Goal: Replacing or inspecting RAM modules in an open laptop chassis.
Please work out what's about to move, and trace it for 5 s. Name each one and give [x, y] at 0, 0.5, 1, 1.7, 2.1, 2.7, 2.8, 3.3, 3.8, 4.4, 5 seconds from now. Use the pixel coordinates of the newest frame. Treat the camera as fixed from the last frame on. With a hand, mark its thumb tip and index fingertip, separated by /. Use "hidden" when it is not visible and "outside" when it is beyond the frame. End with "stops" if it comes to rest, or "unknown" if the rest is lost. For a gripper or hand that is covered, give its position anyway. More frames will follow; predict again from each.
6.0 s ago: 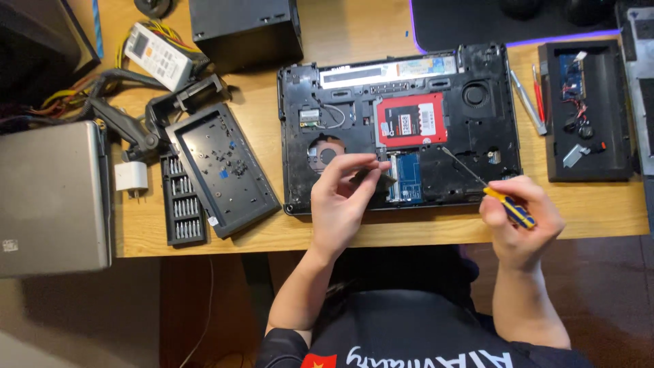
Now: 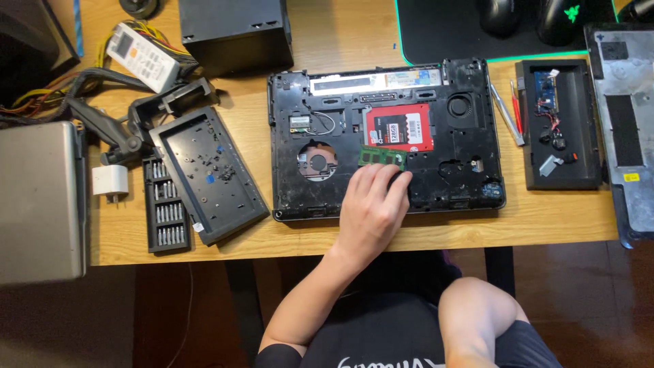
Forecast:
green RAM module: [383, 157] [387, 156] [386, 160] [384, 155] [383, 152] [393, 158] [392, 159] [393, 161] [391, 161] [375, 179] [385, 183]
yellow and blue screwdriver: hidden [525, 185] [450, 166] [444, 157] [442, 183] [433, 212] [434, 210] [431, 216] [426, 222] [467, 222] [441, 226]
left hand: [401, 190]/[406, 170] [404, 202]/[398, 171] [386, 196]/[374, 157] [377, 168]/[372, 142] [372, 157]/[378, 150] [380, 168]/[391, 149] [379, 168]/[391, 150] [380, 169]/[393, 151] [382, 173]/[395, 153] [370, 186]/[377, 167] [374, 183]/[390, 169]

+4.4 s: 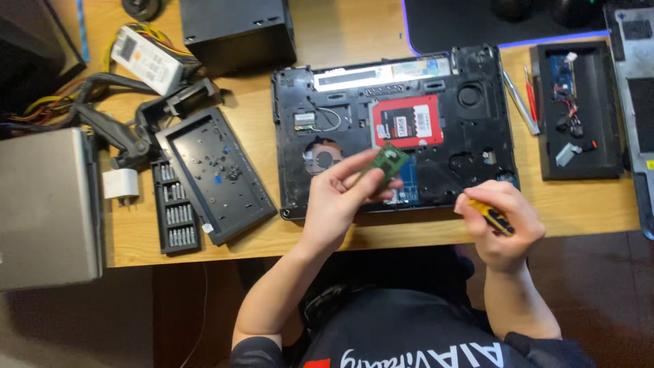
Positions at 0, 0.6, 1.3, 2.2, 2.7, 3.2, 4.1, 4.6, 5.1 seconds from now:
green RAM module: [383, 169] [394, 173] [391, 184] [402, 191] [385, 146] [385, 147] [385, 147] [391, 149] [394, 170]
yellow and blue screwdriver: [478, 208] [452, 212] [521, 110] [528, 123] stops
silver precision screwdriver: [521, 103] [521, 103] [521, 103] [520, 77] [506, 104] [363, 151] [183, 211] [171, 203] [171, 203]
red-handled tweezers: [530, 96] [530, 96] [530, 96] [530, 96] [530, 96] [530, 96] [530, 96] [530, 96] [540, 84]
left hand: [378, 174]/[385, 154] [382, 171]/[398, 157] [390, 179]/[405, 168] [400, 189]/[413, 176] [383, 144]/[376, 117] [300, 194]/[287, 173] [233, 201]/[227, 188] [405, 162]/[392, 133] [413, 169]/[410, 159]
right hand: [456, 203]/[462, 194] [443, 209]/[447, 196] [515, 122]/[521, 99] [517, 86]/[527, 88] [511, 94]/[521, 98] [371, 185]/[365, 161] [511, 114]/[503, 109] [544, 103]/[547, 100] [527, 72]/[531, 65]

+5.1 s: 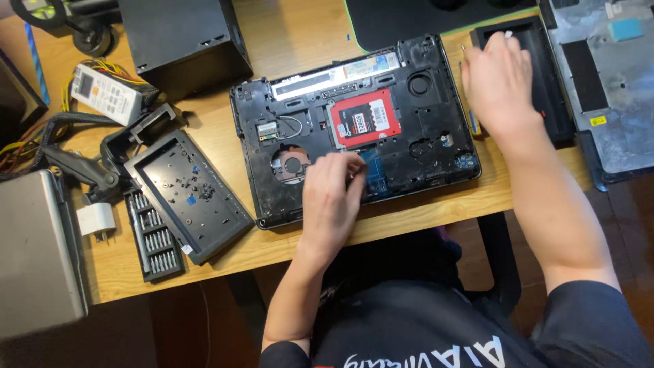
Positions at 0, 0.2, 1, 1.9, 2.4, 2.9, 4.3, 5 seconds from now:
green RAM module: [355, 174] [371, 170] [381, 185] [370, 181] [362, 165] [364, 170] [365, 174] [368, 174]
red-handled tweezers: [476, 65] [477, 63] [483, 50] [401, 188] [390, 187] [385, 188] [382, 202] [380, 200]
left hand: [364, 171]/[357, 163] [373, 178]/[365, 170] [379, 195]/[378, 182] [368, 194]/[369, 173] [345, 174]/[355, 156] [341, 177]/[356, 153] [347, 181]/[358, 161] [346, 182]/[358, 162]
right hand: [467, 64]/[470, 58] [467, 63]/[470, 62] [472, 43]/[476, 45] [398, 193]/[394, 180] [401, 186]/[390, 182] [387, 183]/[383, 176] [380, 194]/[377, 186] [376, 195]/[375, 185]

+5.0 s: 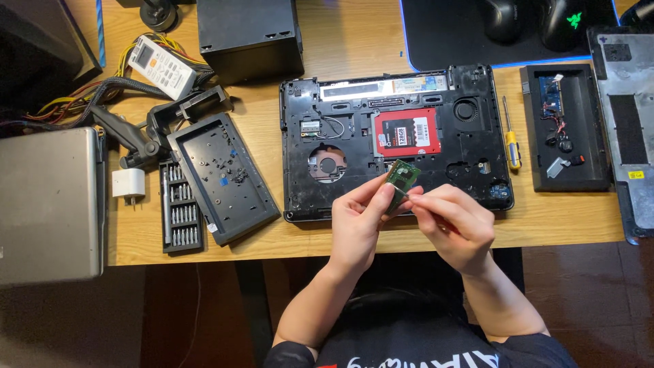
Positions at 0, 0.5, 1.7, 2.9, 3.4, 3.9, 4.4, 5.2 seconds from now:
green RAM module: [400, 184] [399, 185] [382, 194] [388, 186] [390, 188] [387, 186] [390, 187] [389, 192]
red-handled tweezers: [425, 208] [428, 205] [425, 211] [425, 211] [426, 213] [428, 214] [418, 220] [433, 220]
left hand: [387, 186]/[399, 169] [386, 186]/[399, 170] [390, 193]/[395, 172] [383, 191]/[391, 173] [387, 195]/[394, 176] [385, 193]/[385, 178] [371, 185]/[391, 164] [377, 198]/[392, 172]
right hand: [416, 203]/[418, 193] [418, 200]/[418, 193] [415, 207]/[415, 199] [413, 209]/[414, 198] [418, 209]/[419, 200] [414, 207]/[420, 199] [405, 213]/[410, 204] [416, 212]/[421, 203]

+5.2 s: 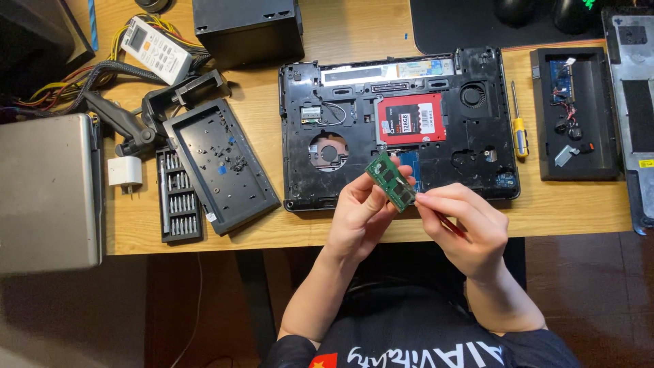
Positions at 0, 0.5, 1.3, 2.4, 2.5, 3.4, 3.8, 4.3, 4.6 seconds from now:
left hand: [379, 188]/[394, 161] [383, 190]/[397, 163] [381, 187]/[398, 163] [389, 192]/[405, 167] [391, 193]/[407, 169] [387, 198]/[404, 171] [383, 193]/[401, 168] stops

